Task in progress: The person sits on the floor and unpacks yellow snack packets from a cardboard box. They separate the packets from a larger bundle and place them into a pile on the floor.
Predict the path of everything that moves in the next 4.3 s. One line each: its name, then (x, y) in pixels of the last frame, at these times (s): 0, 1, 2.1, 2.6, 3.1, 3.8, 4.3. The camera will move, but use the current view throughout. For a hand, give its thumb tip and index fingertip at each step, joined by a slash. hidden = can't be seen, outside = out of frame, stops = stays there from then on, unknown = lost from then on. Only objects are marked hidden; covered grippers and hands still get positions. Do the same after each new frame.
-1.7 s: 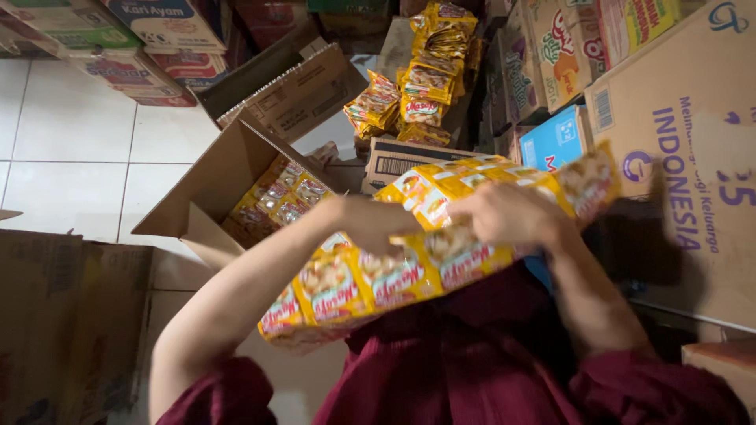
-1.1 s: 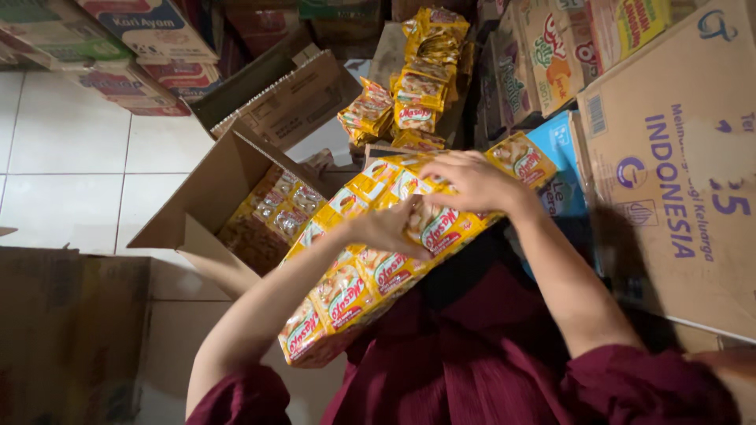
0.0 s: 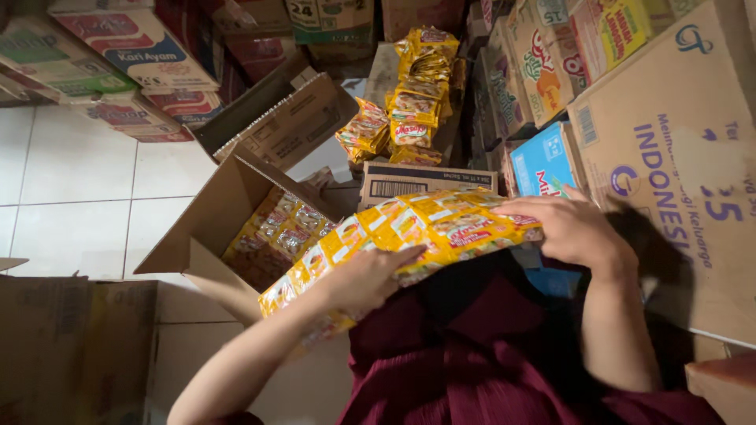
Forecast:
long sheet of yellow Masako sachets: (390, 240) (378, 231) (387, 212) (385, 218) (380, 234) (378, 240) (376, 239)
left hand: (393, 285)/(425, 244) (436, 260)/(448, 192) (404, 193)/(385, 160) (433, 213)/(428, 176) (446, 214)/(444, 180) (443, 219)/(441, 199) (437, 216)/(440, 194)
right hand: (550, 238)/(499, 209) (504, 182)/(495, 175) (496, 175)/(477, 149) (504, 193)/(503, 133) (478, 194)/(467, 177) (471, 204)/(462, 191) (465, 207)/(454, 191)

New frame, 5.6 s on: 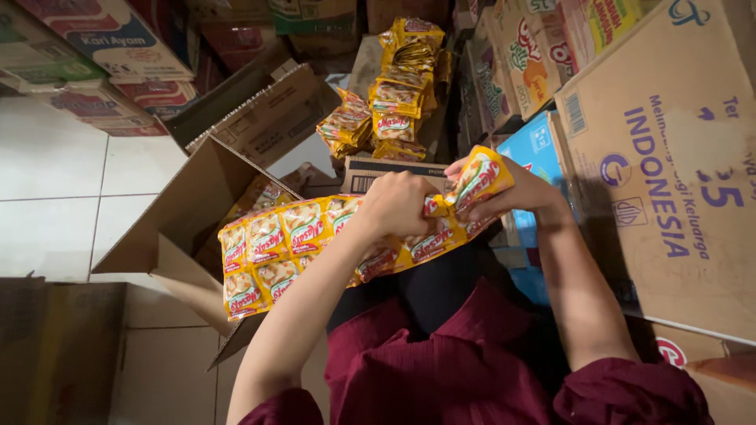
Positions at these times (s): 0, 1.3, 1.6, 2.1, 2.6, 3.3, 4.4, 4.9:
small stack of yellow Masako sachets: (482, 192) (489, 217) (484, 205) (481, 208) (486, 223) (499, 211) (471, 149) hidden
left hand: (434, 229)/(435, 203) (433, 226)/(431, 202) (433, 224)/(425, 201) (434, 226)/(421, 203) (430, 228)/(414, 202) (433, 219)/(412, 198) (433, 227)/(427, 203) (434, 225)/(426, 197)
right hand: (474, 220)/(452, 175) (482, 222)/(486, 193) (480, 201)/(475, 184) (478, 203)/(466, 195) (479, 228)/(482, 200) (498, 204)/(514, 179) (470, 143)/(470, 138) (413, 173)/(412, 166)

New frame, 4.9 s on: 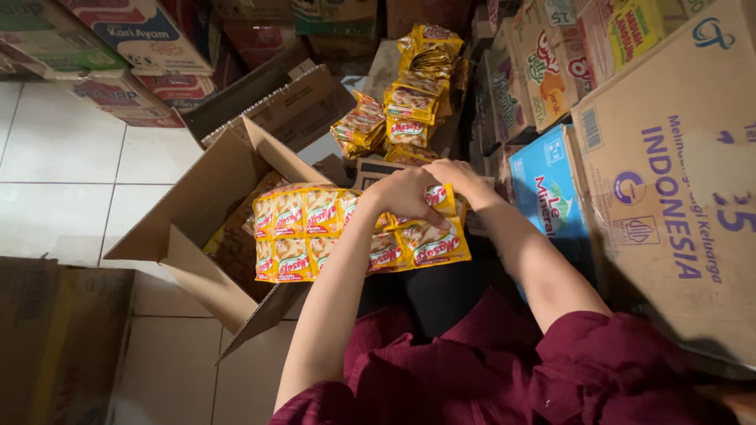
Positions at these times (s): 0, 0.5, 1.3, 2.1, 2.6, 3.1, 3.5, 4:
long sheet of yellow Masako sachets: (358, 231) (360, 226) (363, 226) (372, 240) (374, 242) (376, 240) (376, 244) (378, 252)
left hand: (443, 232)/(436, 204) (449, 225)/(436, 180) (402, 227)/(380, 194) (433, 231)/(406, 208) (429, 236)/(407, 214) (426, 234)/(410, 214) (425, 234)/(413, 213) (388, 270)/(402, 210)
right hand: (424, 178)/(422, 171) (436, 208)/(422, 153) (445, 202)/(438, 172) (442, 226)/(438, 199) (441, 231)/(437, 213) (436, 235)/(445, 206) (436, 234)/(435, 208) (444, 253)/(447, 231)

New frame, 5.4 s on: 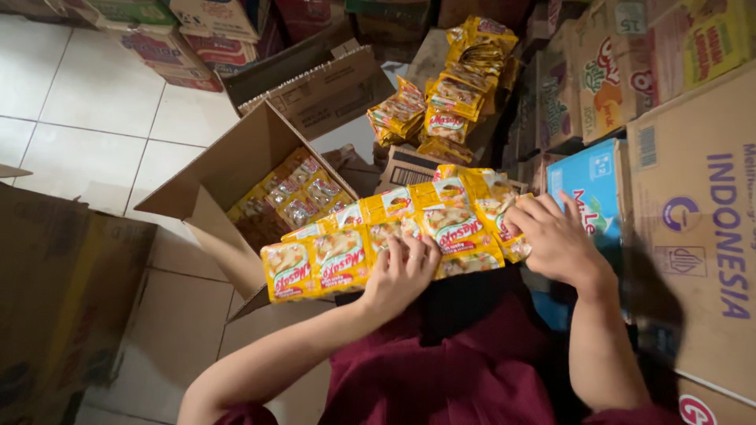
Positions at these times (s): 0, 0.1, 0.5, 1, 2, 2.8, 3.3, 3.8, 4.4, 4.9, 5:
long sheet of yellow Masako sachets: (396, 236) (395, 242) (396, 244) (397, 249) (394, 255) (397, 258) (399, 261) (399, 264) (402, 263) (395, 255) (394, 251)
left hand: (416, 247)/(421, 230) (425, 264)/(424, 240) (463, 224)/(434, 176) (464, 237)/(435, 172) (455, 204)/(453, 178) (456, 221)/(466, 191) (458, 224)/(460, 201) (465, 237)/(469, 205) (460, 231)/(452, 217) (462, 199)/(449, 181) (464, 185)/(439, 163)
right hand: (532, 245)/(515, 229) (523, 265)/(514, 237) (489, 233)/(474, 185) (501, 215)/(493, 191) (459, 203)/(457, 189) (480, 217)/(472, 199) (483, 206)/(476, 191) (495, 230)/(483, 209) (519, 211)/(509, 193) (509, 231)/(506, 200) (507, 222)/(497, 193)

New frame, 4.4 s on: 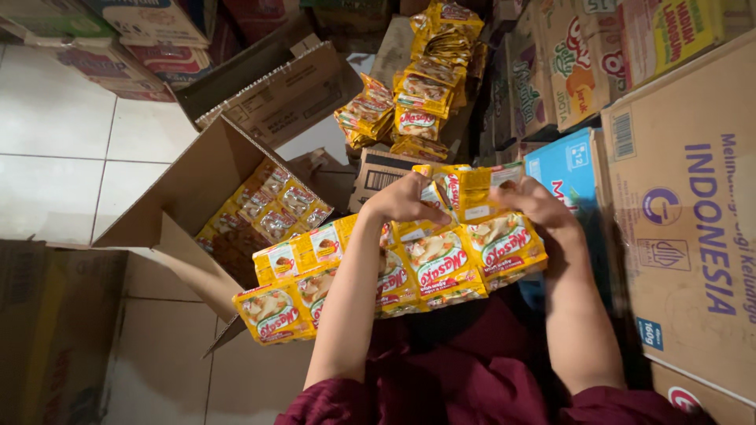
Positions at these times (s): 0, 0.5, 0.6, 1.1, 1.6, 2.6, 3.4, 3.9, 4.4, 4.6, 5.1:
long sheet of yellow Masako sachets: (387, 261) (380, 254) (378, 251) (367, 255) (361, 260) (341, 279) (341, 283) (339, 277) (346, 266) (344, 266) (355, 254)
small stack of yellow Masako sachets: hidden hidden hidden hidden hidden (519, 181) (502, 186) (492, 188) (479, 191) stops
left hand: (443, 223)/(433, 208) (441, 192)/(426, 174) (441, 178)/(413, 158) (441, 228)/(428, 205) (433, 232)/(428, 217) (425, 219)/(421, 213) (423, 221)/(427, 207) (426, 220)/(413, 209) (384, 173)/(364, 147) (390, 214)/(365, 174) (394, 223)/(362, 168)
right hand: (499, 197)/(488, 179) (491, 217)/(486, 185) (489, 209)/(477, 179) (471, 196)/(455, 164) (465, 214)/(450, 181) (508, 201)/(515, 175) (509, 181)/(523, 164) (491, 179)/(505, 155) (412, 214)/(421, 156) (413, 228)/(411, 168) (443, 205)/(449, 160)

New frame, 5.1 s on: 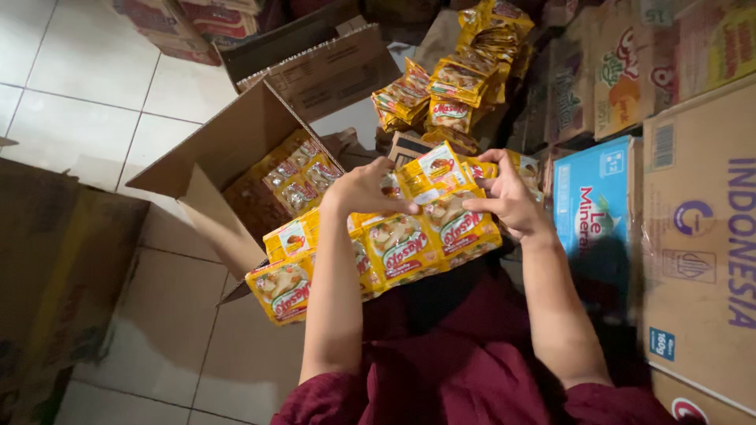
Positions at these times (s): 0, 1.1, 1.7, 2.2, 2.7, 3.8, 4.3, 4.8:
long sheet of yellow Masako sachets: (372, 238) (379, 221) (373, 215) (346, 208) (343, 199) (339, 194) (335, 201) (338, 195)
small folded bunch of yellow sachets: hidden hidden hidden hidden hidden (447, 178) (450, 181) (457, 204)
left hand: (416, 214)/(390, 156) (451, 234)/(434, 184) (432, 214)/(427, 208) (417, 206)/(406, 204) (425, 179)/(411, 173) (416, 195)/(398, 179) (409, 197)/(402, 177) (418, 193)/(414, 178)
right hand: (467, 203)/(479, 160) (470, 220)/(448, 181) (466, 209)/(434, 181) (453, 197)/(425, 188) (443, 192)/(436, 177) (441, 197)/(430, 184) (447, 186)/(436, 170) (436, 237)/(432, 156)

